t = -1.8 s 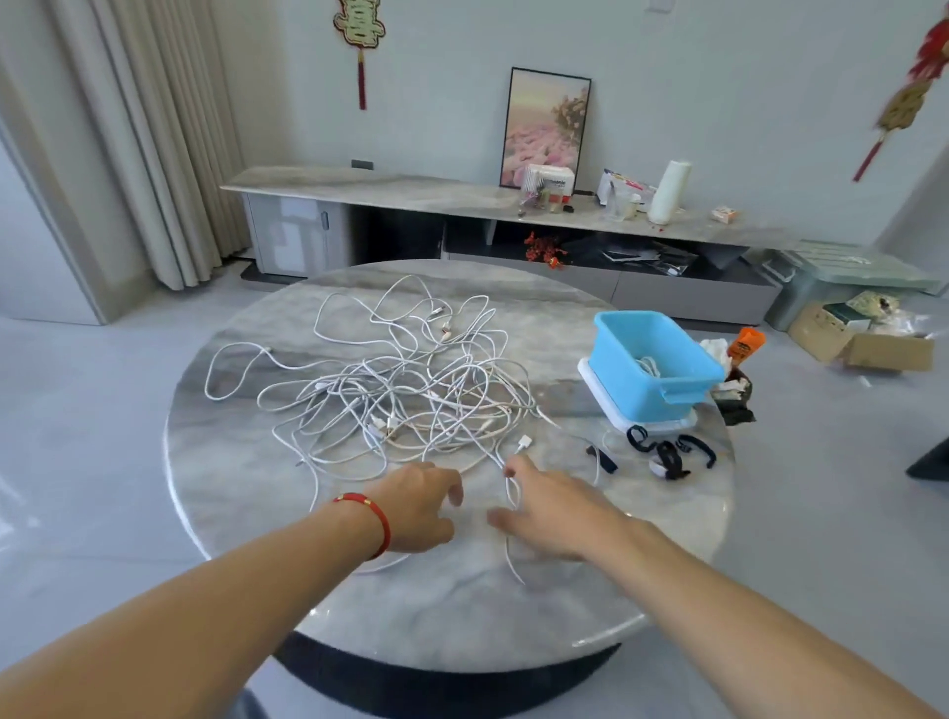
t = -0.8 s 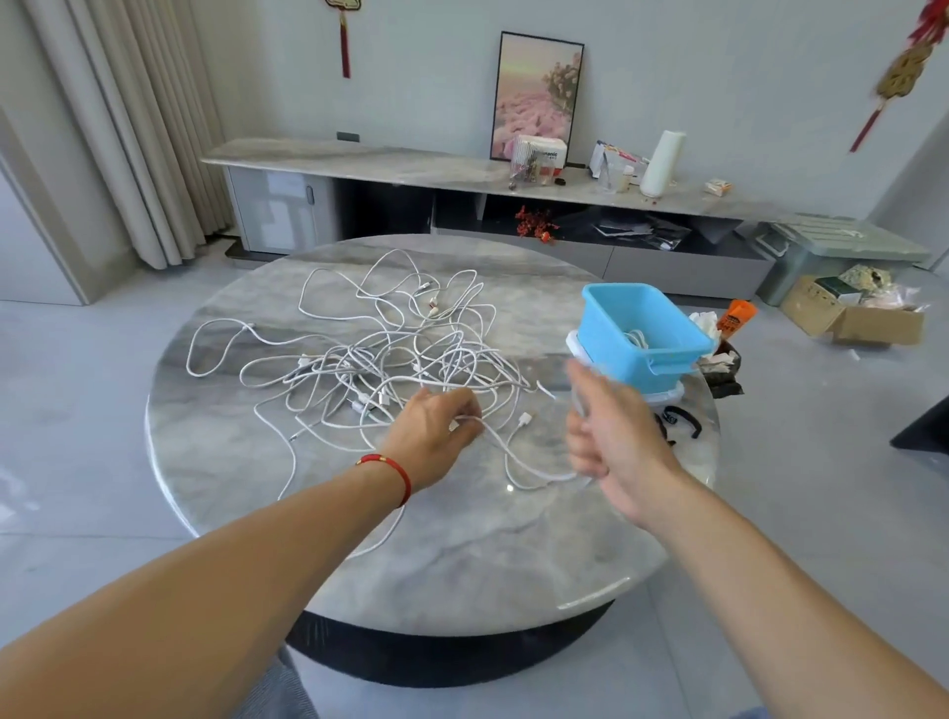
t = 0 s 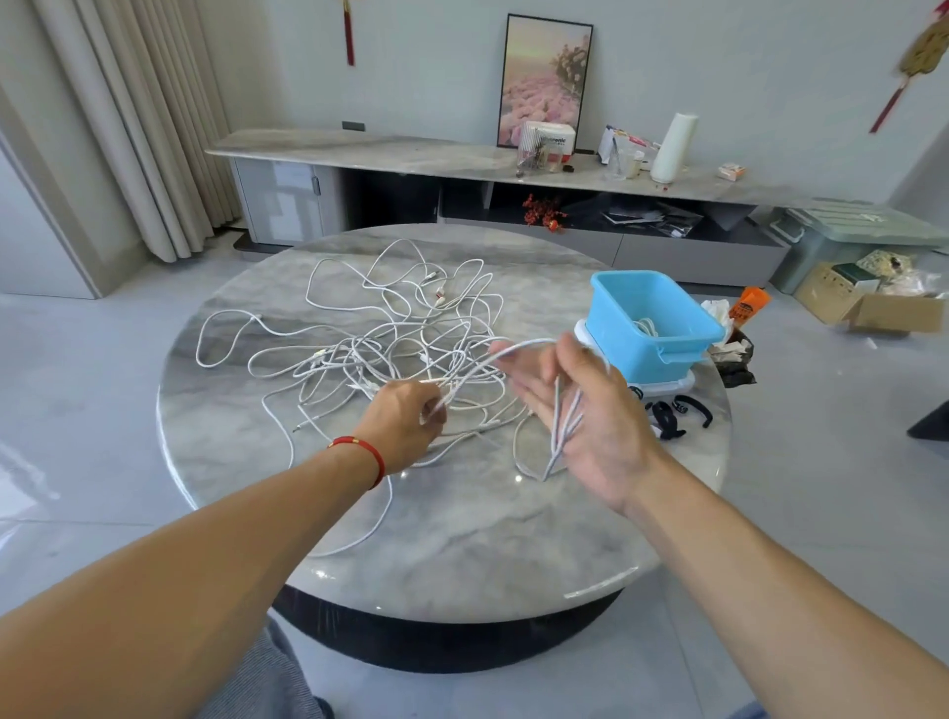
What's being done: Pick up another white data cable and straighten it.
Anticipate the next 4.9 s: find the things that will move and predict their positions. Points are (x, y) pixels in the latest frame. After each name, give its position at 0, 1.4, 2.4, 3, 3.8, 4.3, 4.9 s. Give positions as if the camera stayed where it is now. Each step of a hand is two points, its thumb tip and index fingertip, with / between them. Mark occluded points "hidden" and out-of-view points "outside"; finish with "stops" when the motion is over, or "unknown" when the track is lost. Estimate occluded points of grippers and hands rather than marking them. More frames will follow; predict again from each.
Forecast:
white data cable: (552, 388) (615, 453) (577, 472) (582, 471) (614, 491) (587, 507) (554, 548)
left hand: (434, 418)/(439, 417) (533, 438)/(522, 437) (523, 407)/(517, 401) (467, 423)/(469, 417) (410, 369)/(430, 365) (370, 409)/(396, 395) (503, 438)/(499, 438)
right hand: (550, 338)/(546, 384) (586, 404)/(611, 412) (570, 474)/(555, 487) (562, 429)/(562, 431) (594, 459)/(573, 462) (528, 483)/(563, 500) (539, 563)/(558, 561)

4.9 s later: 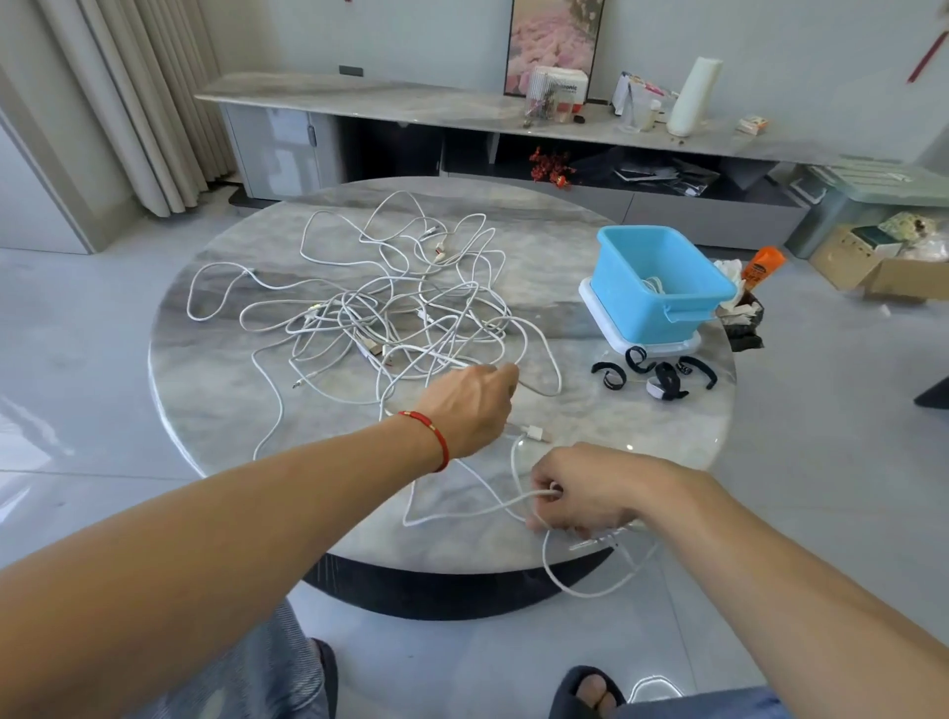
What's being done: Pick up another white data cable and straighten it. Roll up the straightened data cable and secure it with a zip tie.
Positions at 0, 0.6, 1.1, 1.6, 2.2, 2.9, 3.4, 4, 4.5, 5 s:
white data cable: (549, 504) (490, 548) (526, 469) (514, 486) (492, 468) (571, 448) (572, 448) (557, 414) (539, 412) (484, 379)
left hand: (501, 395)/(496, 396) (475, 406)/(494, 396) (465, 372)/(470, 379) (515, 405)/(526, 414) (493, 367)/(504, 366) (512, 409)/(522, 425) (513, 384)/(518, 422) (537, 388)/(561, 416) (533, 378)/(544, 413) (483, 315)/(495, 338)
right hand: (534, 518)/(553, 517) (499, 491)/(500, 463) (525, 362)/(508, 371) (551, 347)/(533, 354) (500, 414)/(488, 445) (524, 383)/(554, 407) (535, 382)/(554, 390) (568, 352)/(560, 344) (564, 356)/(548, 339) (502, 429)/(491, 434)

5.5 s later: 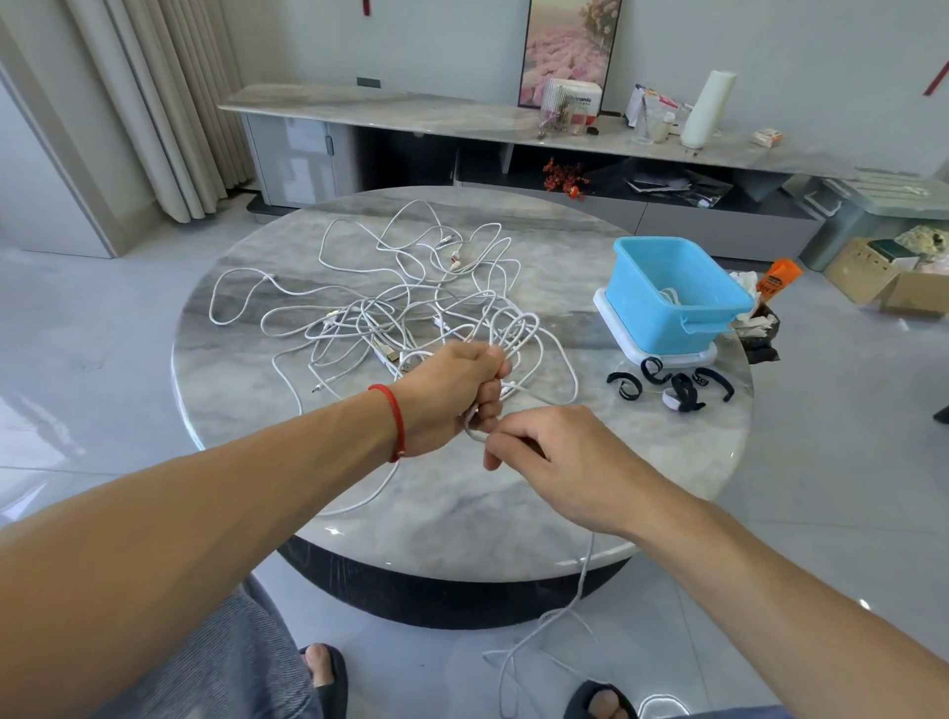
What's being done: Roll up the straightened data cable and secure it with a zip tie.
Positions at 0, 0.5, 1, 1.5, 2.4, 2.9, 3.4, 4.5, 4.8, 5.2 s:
white data cable: (482, 415) (524, 429) (531, 417) (556, 375) (557, 370) (548, 380) (546, 365) (521, 412) (516, 410) (537, 376)
left hand: (502, 350)/(503, 374) (535, 410)/(537, 430) (515, 384)/(510, 409) (529, 339)/(515, 390) (569, 370)/(555, 414) (559, 387)/(535, 403) (555, 363)/(526, 396) (549, 363)/(532, 408) (541, 357)/(530, 407) (540, 352)/(496, 386)
right hand: (491, 436)/(491, 471) (494, 433)/(545, 417) (544, 454)/(553, 443) (589, 370)/(570, 390) (593, 332)/(574, 322) (550, 335)/(553, 373) (565, 330)/(551, 358) (528, 402)/(576, 392) (525, 390)/(579, 387) (551, 398)/(587, 376)

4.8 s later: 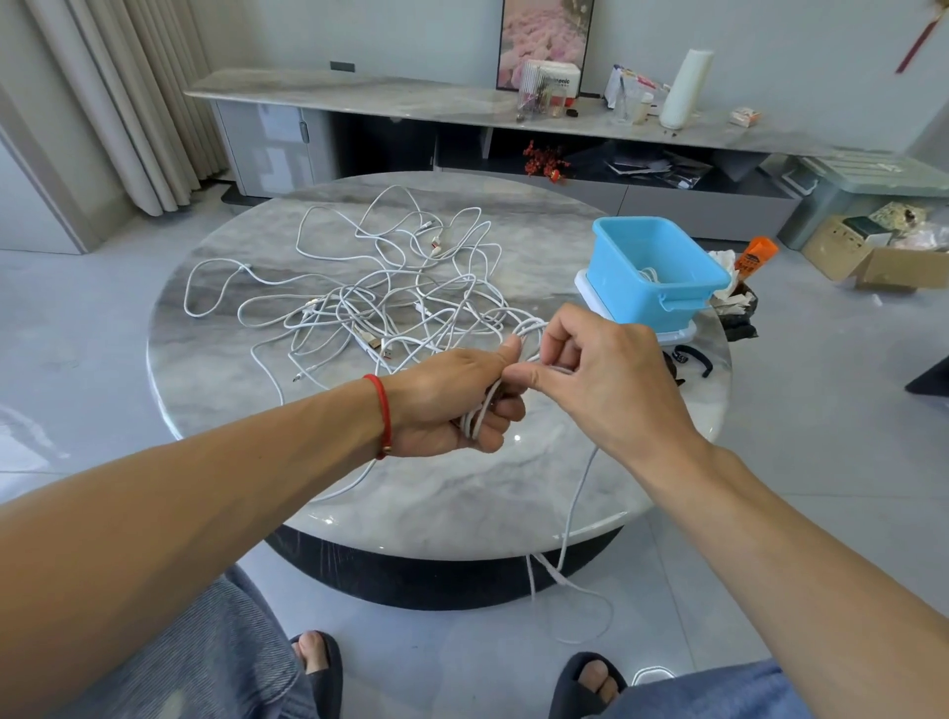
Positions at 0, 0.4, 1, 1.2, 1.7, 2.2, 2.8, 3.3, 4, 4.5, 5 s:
white data cable: (495, 388) (515, 354) (527, 335) (534, 341) (531, 360) (476, 335) (482, 346) (501, 375) (508, 364) (517, 370) (505, 362)
left hand: (520, 335)/(510, 385) (518, 331)/(475, 366) (528, 324)/(484, 377) (537, 331)/(520, 392) (555, 386)/(521, 409) (497, 320)/(486, 353) (505, 342)/(477, 365) (554, 366)/(515, 405) (525, 406)/(493, 398) (549, 399)/(553, 398) (540, 370)/(522, 392)
right hand: (503, 368)/(557, 363) (530, 375)/(565, 352) (563, 330)/(557, 332) (566, 328)/(553, 331) (558, 327)/(544, 327) (507, 431)/(499, 469) (504, 405)/(509, 422) (503, 388)/(554, 412) (542, 348)/(548, 352) (549, 305)/(564, 315) (543, 311)/(557, 308)

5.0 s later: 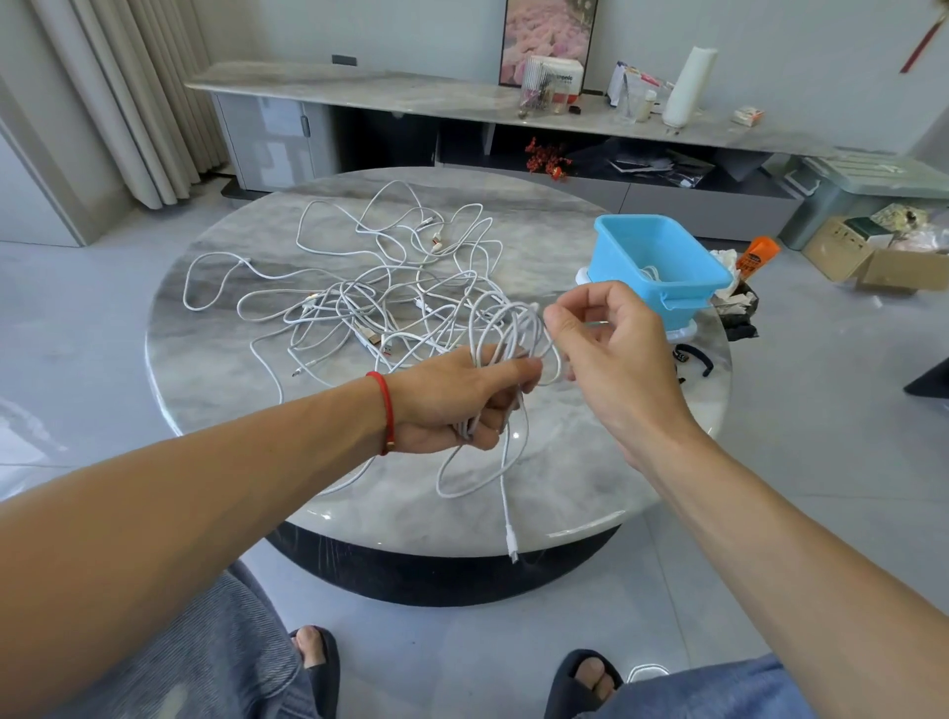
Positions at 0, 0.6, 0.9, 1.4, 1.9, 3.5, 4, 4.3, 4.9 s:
white data cable: (506, 359) (443, 316) (448, 315) (434, 293) (395, 288) (485, 384) (493, 403) (496, 386) (509, 366)
left hand: (541, 367)/(522, 389) (476, 304)/(476, 326) (477, 291)/(478, 314) (460, 276)/(451, 302) (416, 272)/(407, 298) (520, 344)/(532, 403) (492, 461)/(467, 433) (511, 434)/(480, 418) (543, 408)/(540, 416)
right hand: (544, 308)/(558, 306) (546, 390)/(542, 424) (555, 450)/(566, 447) (493, 449)/(488, 458) (531, 685)/(511, 646) (478, 406)/(541, 384) (565, 397)/(573, 388) (562, 369)/(558, 406) (543, 364)/(508, 366)

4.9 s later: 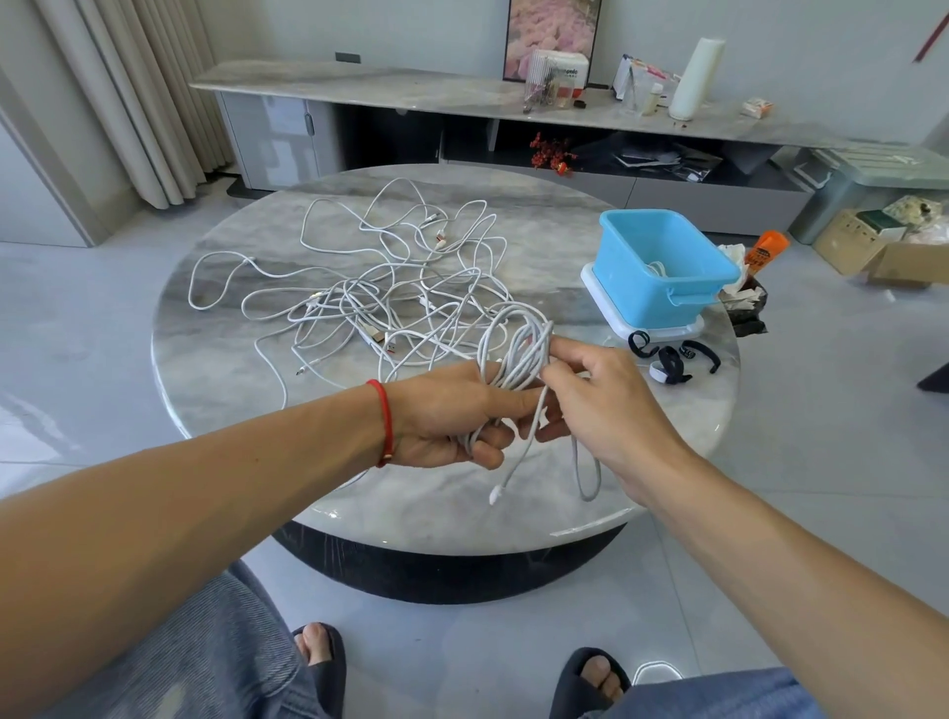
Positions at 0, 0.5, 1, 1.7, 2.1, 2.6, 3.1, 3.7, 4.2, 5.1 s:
white data cable: (512, 363) (508, 346) (443, 296) (440, 303) (481, 353) (506, 381) (479, 356) (480, 355) (513, 374) (548, 359)
left hand: (547, 406)/(544, 414) (542, 379)/(539, 375) (475, 305)/(487, 309) (472, 300)/(470, 322) (515, 373)/(485, 383) (544, 424)/(523, 423) (502, 377)/(494, 389) (494, 372)/(487, 383) (555, 380)/(528, 412) (537, 414)/(560, 413)
right hand: (547, 362)/(511, 363) (559, 360)/(533, 358) (579, 443)/(540, 472) (532, 471)/(497, 369) (548, 342)/(517, 357) (557, 336)/(544, 360) (576, 322)/(578, 345) (564, 347)/(543, 381) (543, 340)/(542, 369) (544, 309)/(535, 292)

